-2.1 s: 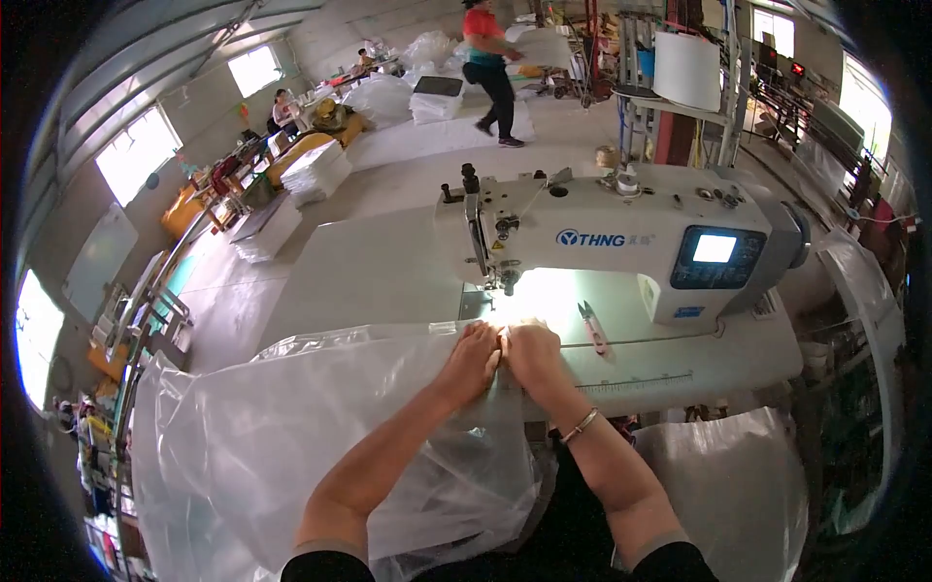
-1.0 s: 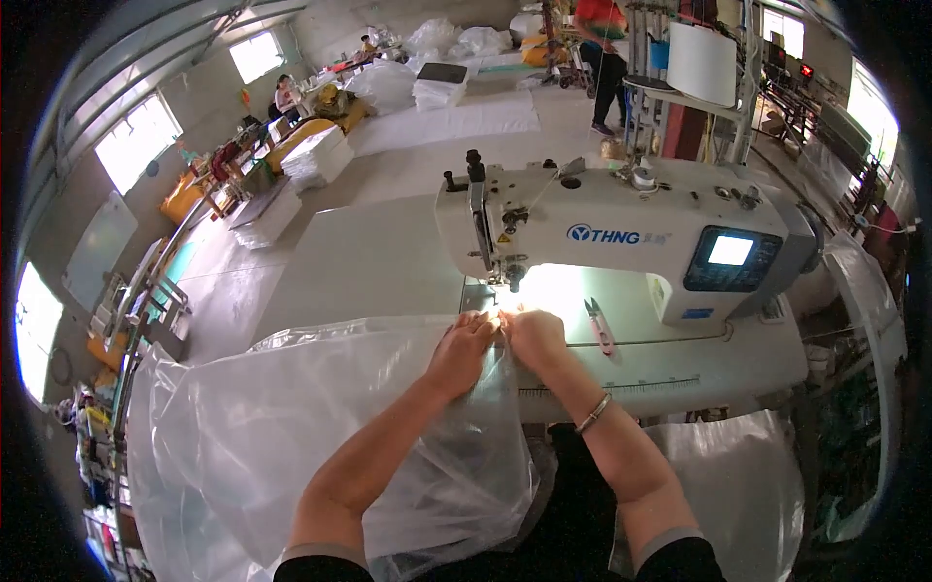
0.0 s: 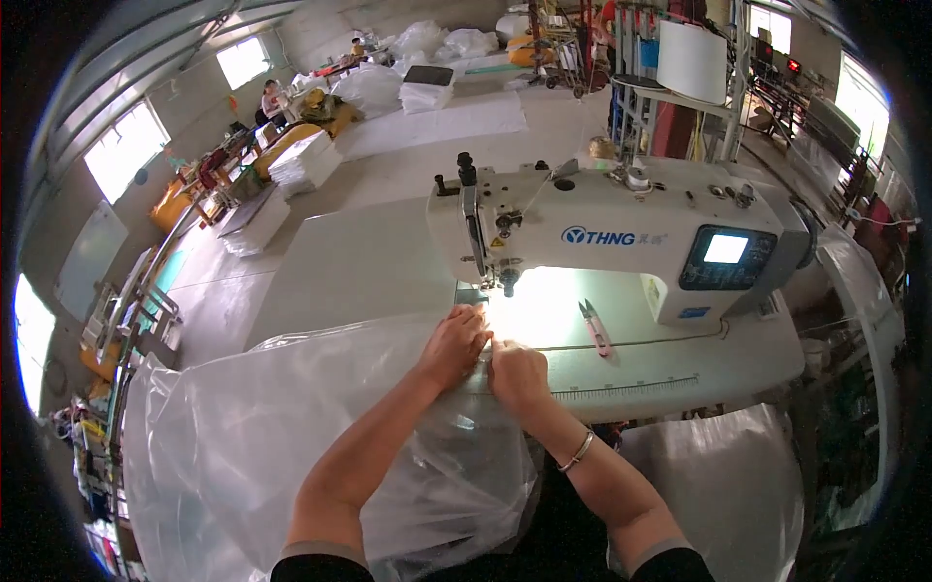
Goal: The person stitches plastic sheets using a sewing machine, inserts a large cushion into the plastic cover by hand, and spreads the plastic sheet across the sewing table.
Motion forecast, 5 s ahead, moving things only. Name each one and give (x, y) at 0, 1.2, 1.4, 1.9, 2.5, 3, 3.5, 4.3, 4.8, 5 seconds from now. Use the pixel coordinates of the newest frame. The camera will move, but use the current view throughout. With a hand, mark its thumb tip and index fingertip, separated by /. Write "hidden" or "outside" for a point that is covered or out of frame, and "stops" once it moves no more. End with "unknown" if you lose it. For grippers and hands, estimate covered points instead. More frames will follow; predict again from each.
large translucent plastic cover: (306, 432) (319, 472) (308, 488) (301, 497) (284, 521) (289, 542) (278, 517) (280, 461) (286, 424) (288, 411)
left hand: (487, 334)/(488, 318) (383, 561)/(377, 534) (413, 571)/(405, 546) (362, 581)/(357, 574) (394, 549)/(386, 541) (447, 573)/(455, 566) (434, 574)/(435, 565) (443, 574)/(449, 566) (441, 513)/(442, 509) (445, 478)/(445, 473)
right hand: (497, 359)/(498, 353) (509, 488)/(517, 464) (486, 521)/(488, 503) (475, 581)/(483, 578) outside outside (463, 557)/(464, 552) (494, 385)/(498, 373) (489, 371)/(492, 364) (491, 354)/(495, 351)

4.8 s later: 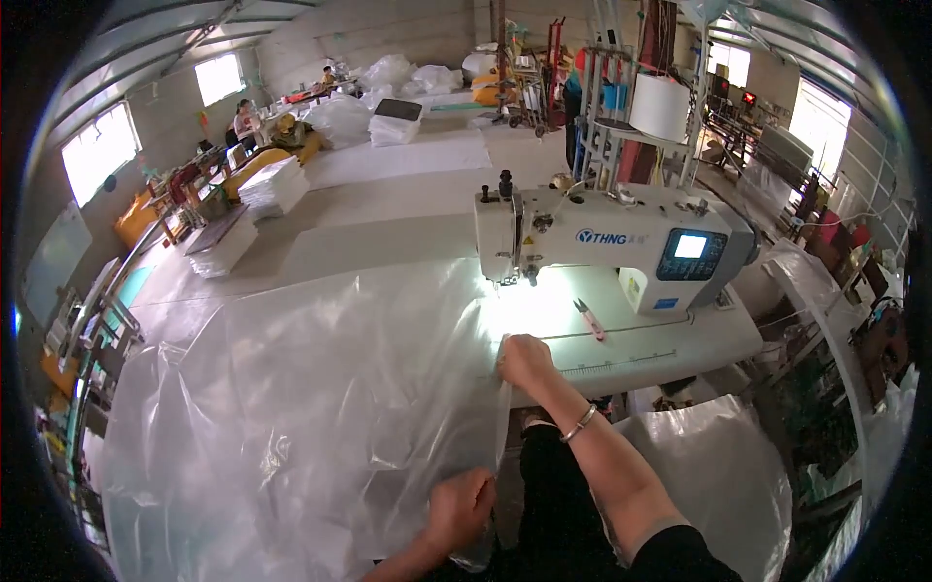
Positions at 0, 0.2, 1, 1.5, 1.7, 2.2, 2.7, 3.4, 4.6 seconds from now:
large translucent plastic cover: (313, 419) (314, 406) (325, 426) (318, 436) (325, 458) (337, 490) (353, 487) (351, 495) (324, 419)
left hand: (489, 485)/(488, 482) (490, 450)/(488, 446) (505, 464)/(501, 437) (392, 536)/(391, 538) outside outside (502, 540)/(502, 519) (520, 542)/(523, 515) (503, 528)/(515, 514)
right hand: (508, 358)/(509, 353) (506, 345)/(508, 343) (508, 358)/(513, 339) (512, 489)/(512, 487) (562, 479)/(567, 464) (498, 564)/(483, 560) (527, 571)/(527, 559) (531, 531)/(528, 520) (511, 377)/(517, 370)

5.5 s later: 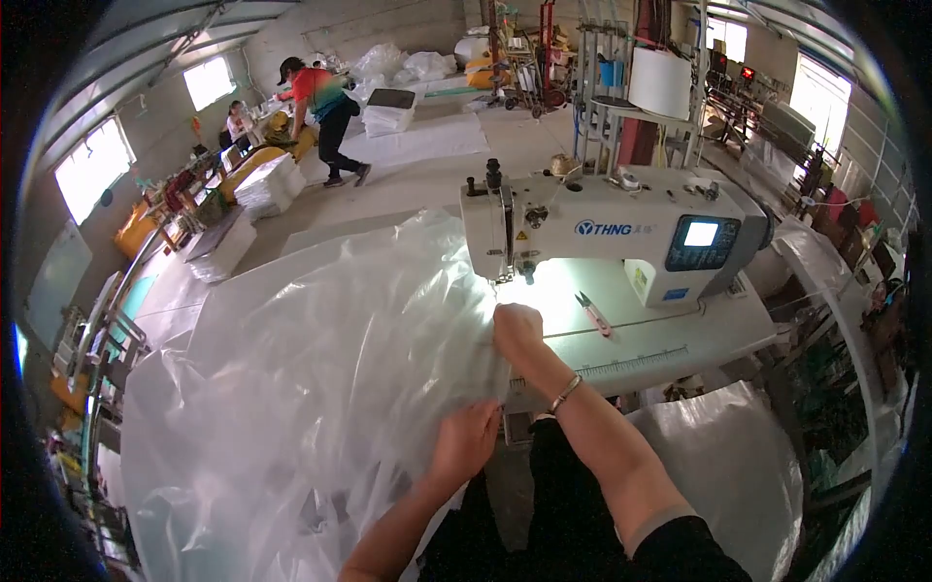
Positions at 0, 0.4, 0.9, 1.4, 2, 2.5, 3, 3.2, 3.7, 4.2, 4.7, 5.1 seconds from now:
large translucent plastic cover: (317, 400) (317, 410) (315, 397) (315, 382) (309, 390) (303, 376) (298, 378) (296, 379) (322, 383) (343, 429) (323, 480) (267, 460)
left hand: (498, 415)/(497, 409) (505, 415)/(512, 408) (495, 367)/(505, 354) (497, 341)/(498, 332) (489, 359)/(498, 343) (482, 327)/(489, 313) (483, 323)/(490, 311) (483, 321)/(490, 309) (331, 319)/(332, 287) (334, 516)/(332, 490) outside/(465, 572) (256, 536)/(264, 511)
right hand: (502, 326)/(503, 326) (518, 376)/(523, 372) (515, 396)/(519, 391) (515, 355)/(519, 357) (508, 365)/(513, 353) (496, 333)/(506, 325) (498, 329)/(504, 319) (498, 327)/(505, 318) (502, 323)/(513, 327) (519, 308)/(529, 307) (497, 457)/(492, 439) (430, 537)/(421, 535)

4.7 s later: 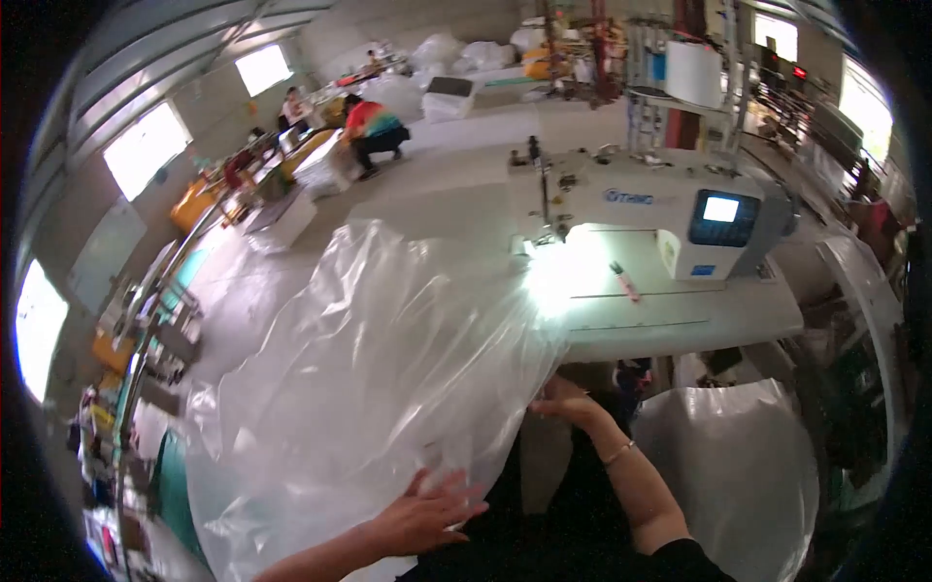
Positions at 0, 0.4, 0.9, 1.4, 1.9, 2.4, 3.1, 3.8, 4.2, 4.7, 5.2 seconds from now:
large translucent plastic cover: (364, 404) (317, 380) (328, 368) (304, 335) (356, 365) (356, 345) (388, 366) (377, 341) (375, 341) (367, 337) (366, 337)
left hand: (457, 536)/(477, 503) (290, 452)/(303, 430) (376, 481)/(367, 473) (201, 378)/(175, 357) (401, 472)/(402, 445) (402, 406)/(397, 393) (532, 482)/(550, 461) (545, 332)/(542, 299) (537, 281)/(536, 267) (539, 283)/(538, 274) (543, 280)/(538, 275)
right hand: (525, 404)/(523, 389) (452, 469)/(444, 468) (441, 438)/(452, 429) (427, 507)/(418, 499) (567, 402)/(574, 399) (556, 274)/(562, 275) (553, 388)/(544, 391) (580, 398)/(573, 393) (560, 285)/(563, 288) (552, 267)/(562, 276) (559, 275)/(561, 277)

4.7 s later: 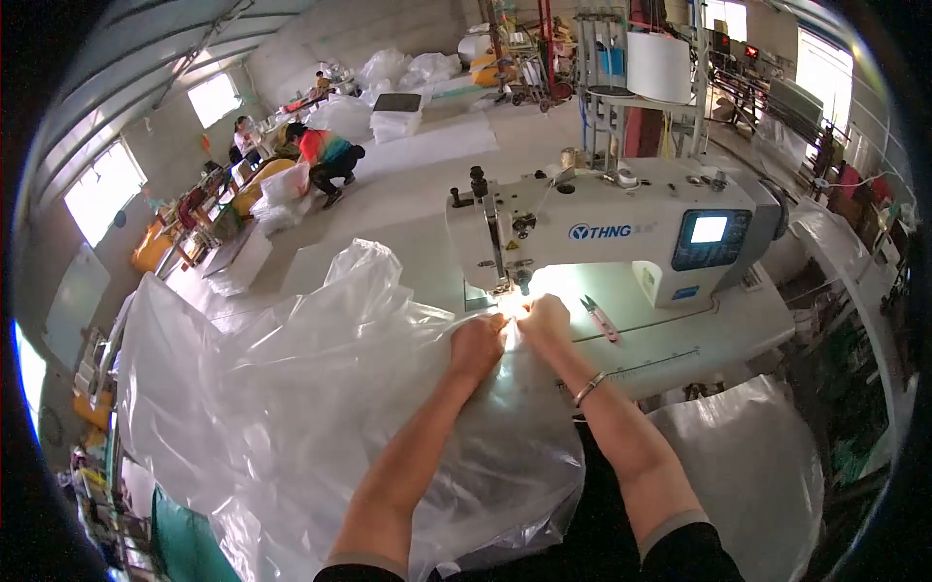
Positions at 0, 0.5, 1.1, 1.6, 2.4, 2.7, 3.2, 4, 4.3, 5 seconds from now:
large translucent plastic cover: (320, 415) (319, 413) (317, 416) (320, 419) (318, 418) (317, 422) (317, 421) (322, 410) (321, 416) (326, 451)
left hand: (502, 332)/(499, 321) (505, 329)/(500, 321) (499, 316)/(495, 317) (494, 337)/(497, 329) (501, 327)/(502, 322) (508, 329)/(499, 328) (505, 327)/(499, 324) (500, 332)/(498, 322) (488, 419)/(489, 380) (450, 537)/(427, 512)
right hand: (515, 312)/(527, 319) (523, 320)/(527, 321) (513, 333)/(514, 333) (517, 329)/(527, 326) (514, 342)/(515, 338) (532, 371)/(531, 367) (519, 348)/(530, 346) (506, 361)/(509, 362) (500, 346)/(504, 349) (518, 468)/(522, 454)

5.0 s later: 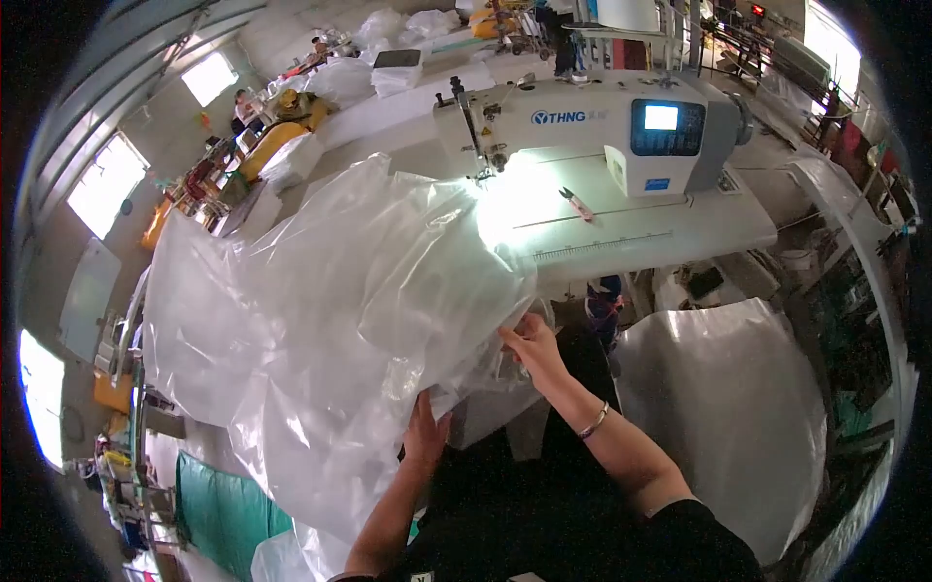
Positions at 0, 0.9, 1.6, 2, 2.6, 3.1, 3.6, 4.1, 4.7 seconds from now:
large translucent plastic cover: (332, 323) (335, 363) (343, 361) (339, 363) (329, 351) (320, 323) (316, 312) (317, 298) (321, 296)
left hand: (447, 418)/(425, 392) (450, 442)/(446, 420) (507, 442)/(500, 435) (503, 437)/(498, 433) (499, 434)/(489, 447) (513, 448)/(502, 449) (492, 444)/(483, 441) (482, 359)/(472, 368) (508, 295)/(504, 303)
right hand: (503, 328)/(509, 321) (531, 435)/(533, 436) (524, 468)/(532, 462) (519, 471)/(530, 467) (528, 358)/(527, 365) (501, 323)/(505, 323) (497, 257)/(503, 254) (494, 240)/(499, 241) (504, 247)/(508, 248)

